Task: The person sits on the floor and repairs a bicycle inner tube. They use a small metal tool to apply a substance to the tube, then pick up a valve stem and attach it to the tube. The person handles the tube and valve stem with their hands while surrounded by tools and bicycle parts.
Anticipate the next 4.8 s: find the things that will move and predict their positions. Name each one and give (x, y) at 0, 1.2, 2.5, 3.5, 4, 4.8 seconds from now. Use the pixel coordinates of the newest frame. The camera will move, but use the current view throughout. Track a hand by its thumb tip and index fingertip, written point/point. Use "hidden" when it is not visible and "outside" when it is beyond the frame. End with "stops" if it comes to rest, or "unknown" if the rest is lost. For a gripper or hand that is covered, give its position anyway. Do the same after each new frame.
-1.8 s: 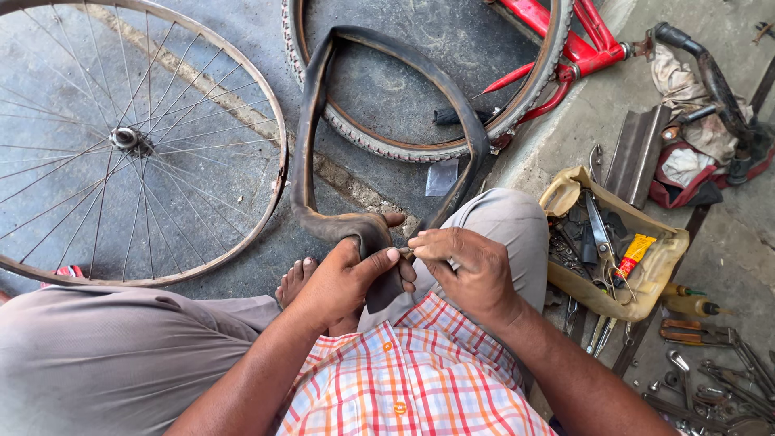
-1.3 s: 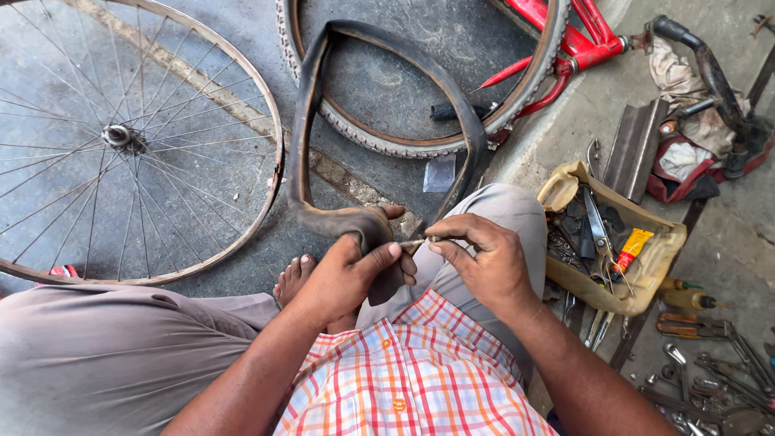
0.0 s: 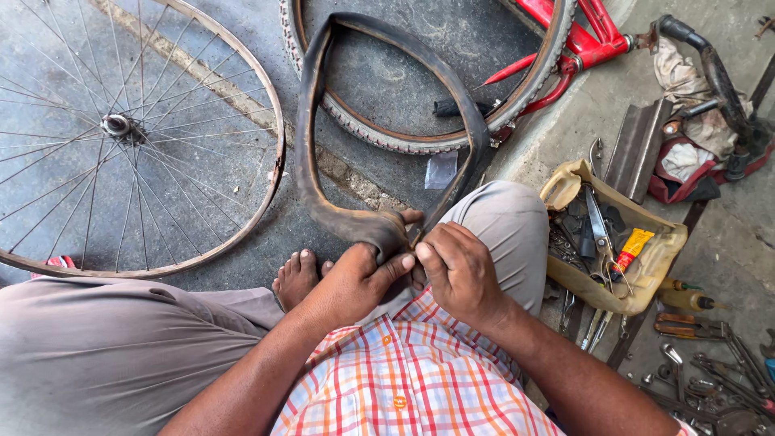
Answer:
black rubber inner tube: (351, 223) (355, 223) (356, 225) (350, 216) (354, 215) (351, 202)
metal valve stem with rubber base: (412, 252) (422, 259) (422, 253) (417, 243) (424, 247) (388, 212)
left hand: (413, 260)/(417, 254) (419, 260)/(428, 245) (414, 261)/(414, 251) (405, 242)/(411, 215) (410, 247)/(415, 223) (381, 226)/(385, 214)
right hand: (418, 245)/(427, 256) (420, 263)/(433, 253) (443, 233)/(437, 273) (433, 240)/(443, 233) (443, 245)/(453, 237) (622, 250)/(623, 243)

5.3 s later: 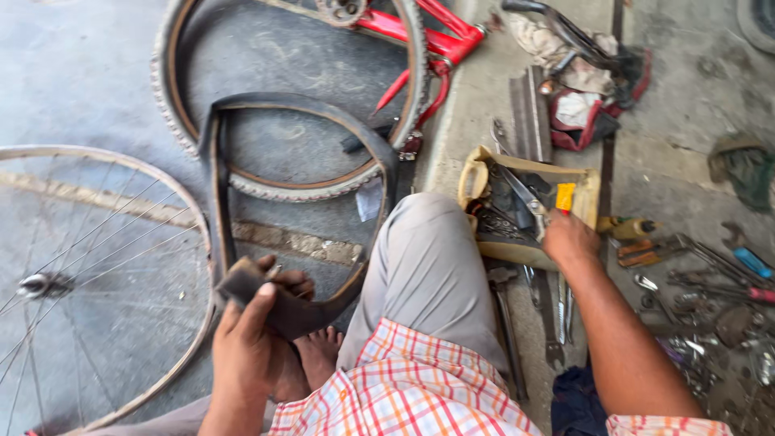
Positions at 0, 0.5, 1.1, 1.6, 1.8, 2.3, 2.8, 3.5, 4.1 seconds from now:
black rubber inner tube: (248, 286) (244, 289) (233, 284) (227, 284) (233, 279) (232, 280) (217, 280) (250, 290) (229, 282)
large brass-handled scissors: (533, 208) (563, 217) (360, 296) (295, 303) (298, 297) (305, 301) (321, 290) (292, 247) (302, 283)
left hand: (267, 289)/(272, 264) (264, 291)/(273, 283) (264, 304)/(276, 296) (267, 304)/(268, 303) (271, 300)/(271, 293) (277, 297)/(279, 293) (247, 295)/(254, 280) (286, 305)/(303, 304) (253, 286)/(273, 280)
right hand: (554, 230)/(553, 225) (591, 250)/(595, 226) (379, 360)/(380, 285) (307, 379)/(302, 287) (303, 360)/(301, 282) (325, 330)/(311, 295) (328, 329)/(325, 278) (295, 283)/(287, 278) (322, 298)/(314, 259)

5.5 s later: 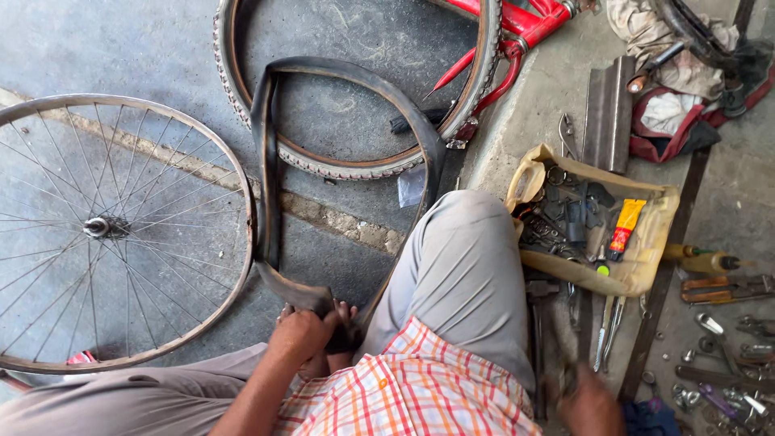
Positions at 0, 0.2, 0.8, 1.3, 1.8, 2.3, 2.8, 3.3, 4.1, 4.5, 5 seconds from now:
black rubber inner tube: (303, 294) (281, 214) (345, 102) stops
metal valve stem with rubber base: hidden hidden hidden hidden hidden hidden hidden hidden (495, 271) (488, 267) (474, 265)
brass valve stem: hidden hidden hidden hidden hidden hidden hidden (555, 260) (540, 268) (539, 262) (526, 269)
left hand: (341, 315)/(320, 319) (303, 259)/(283, 266) (330, 197)/(300, 192) (325, 186)/(312, 189) (339, 199)/(339, 210) (374, 221)/(384, 215) (413, 256)/(424, 262) (489, 244)/(508, 246) (491, 268)/(519, 257) (476, 268)/(514, 253) (466, 257)/(492, 252)
right hand: (553, 380)/(577, 361) (547, 403)/(583, 387) (587, 376)/(604, 361) (555, 293)/(569, 271) (599, 273)/(590, 264) (594, 263)/(586, 256) (571, 262)/(558, 259) (562, 262)/(560, 253) (558, 277)/(549, 264) (557, 271)/(552, 259) (551, 275)/(543, 263)

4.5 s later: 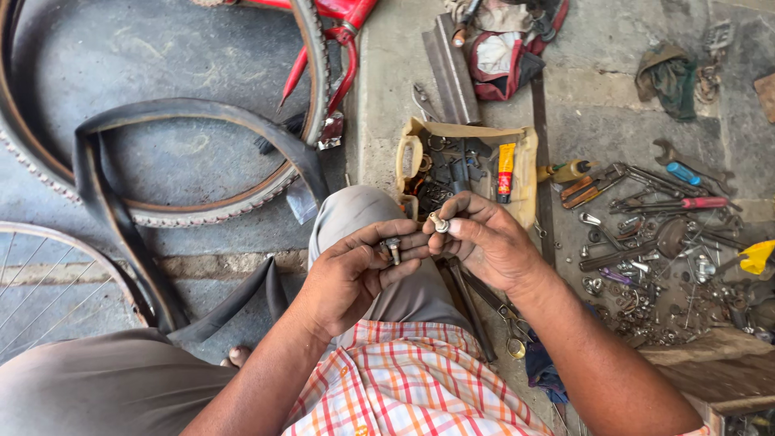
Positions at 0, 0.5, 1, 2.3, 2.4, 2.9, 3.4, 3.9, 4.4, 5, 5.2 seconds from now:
metal valve stem with rubber base: (394, 249) (378, 256) (374, 271) hidden hidden hidden hidden hidden hidden hidden hidden
brass valve stem: (438, 223) (427, 239) hidden hidden hidden hidden hidden hidden hidden hidden hidden
sandpaper-wrapped wooden block: hidden hidden hidden (416, 227) (416, 226) (426, 208) (447, 176) stops
left hand: (383, 256)/(412, 225) (367, 251)/(390, 236) (368, 243)/(392, 246) (358, 253)/(361, 263) (357, 254)/(360, 263) (357, 252)/(363, 261) (350, 260)/(357, 270) (342, 265)/(344, 277) (344, 259)/(348, 273) (347, 251)/(352, 264) (348, 250)/(354, 263)
right hand: (456, 225)/(449, 215) (451, 236)/(440, 227) (431, 248)/(421, 234) (436, 231)/(439, 208) (438, 230)/(441, 211) (446, 222)/(447, 192) (461, 193)/(463, 162) (440, 208)/(439, 217) (462, 187)/(454, 194) (422, 206)/(406, 196) (479, 205)/(468, 201)

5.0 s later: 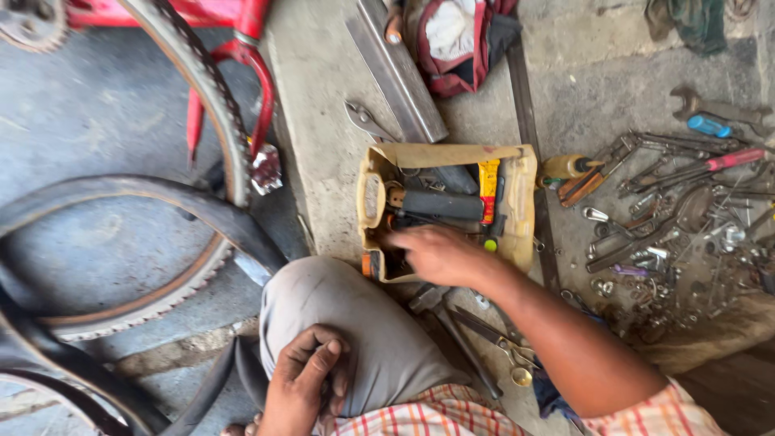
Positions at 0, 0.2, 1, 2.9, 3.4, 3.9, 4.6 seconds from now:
metal valve stem with rubber base: hidden hidden hidden hidden hidden (341, 292) (357, 313)
yellow cut-open plastic can of parts: (448, 212) (448, 212) (448, 212) (400, 159) (402, 180) (438, 173) (434, 178)
right hand: (412, 250)/(391, 239) (478, 237)/(464, 229) (426, 280)/(417, 232) (414, 210)/(416, 203) (417, 228)/(417, 215) (538, 294)/(540, 287) (466, 204)/(470, 211)

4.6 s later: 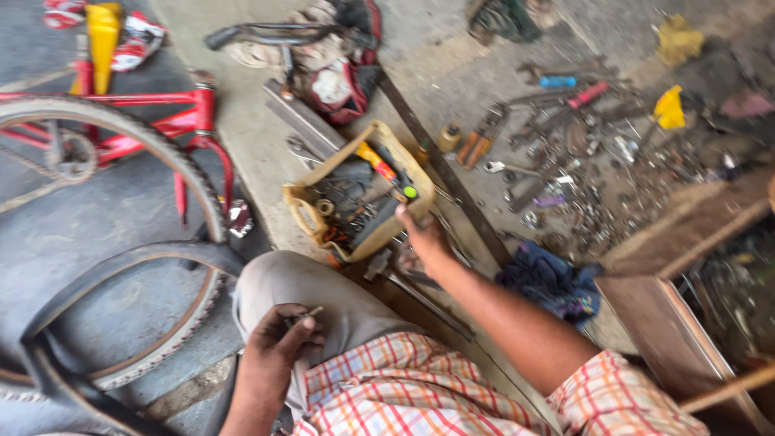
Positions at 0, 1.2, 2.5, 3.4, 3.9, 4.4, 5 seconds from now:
metal valve stem with rubber base: (312, 314) (313, 305) (242, 279) hidden hidden hidden (298, 312)
yellow cut-open plastic can of parts: (360, 194) (395, 53) (391, 62) stops
steel slip-joint pliers: (303, 153) (303, 153) (317, 245) (302, 281) (319, 302) (334, 320) (309, 306)
yellow and red glue tube: (375, 161) (407, 35) (401, 50) stops
left hand: (307, 321)/(307, 315) (307, 308)/(312, 306) (243, 293)/(236, 277) (272, 296)/(265, 281) unknown
right hand: (402, 210)/(419, 219) (420, 73)/(418, 86) (349, 248)/(354, 246) (350, 287)/(356, 277) (333, 315)/(337, 297) (341, 305)/(336, 293) (340, 284)/(336, 264)

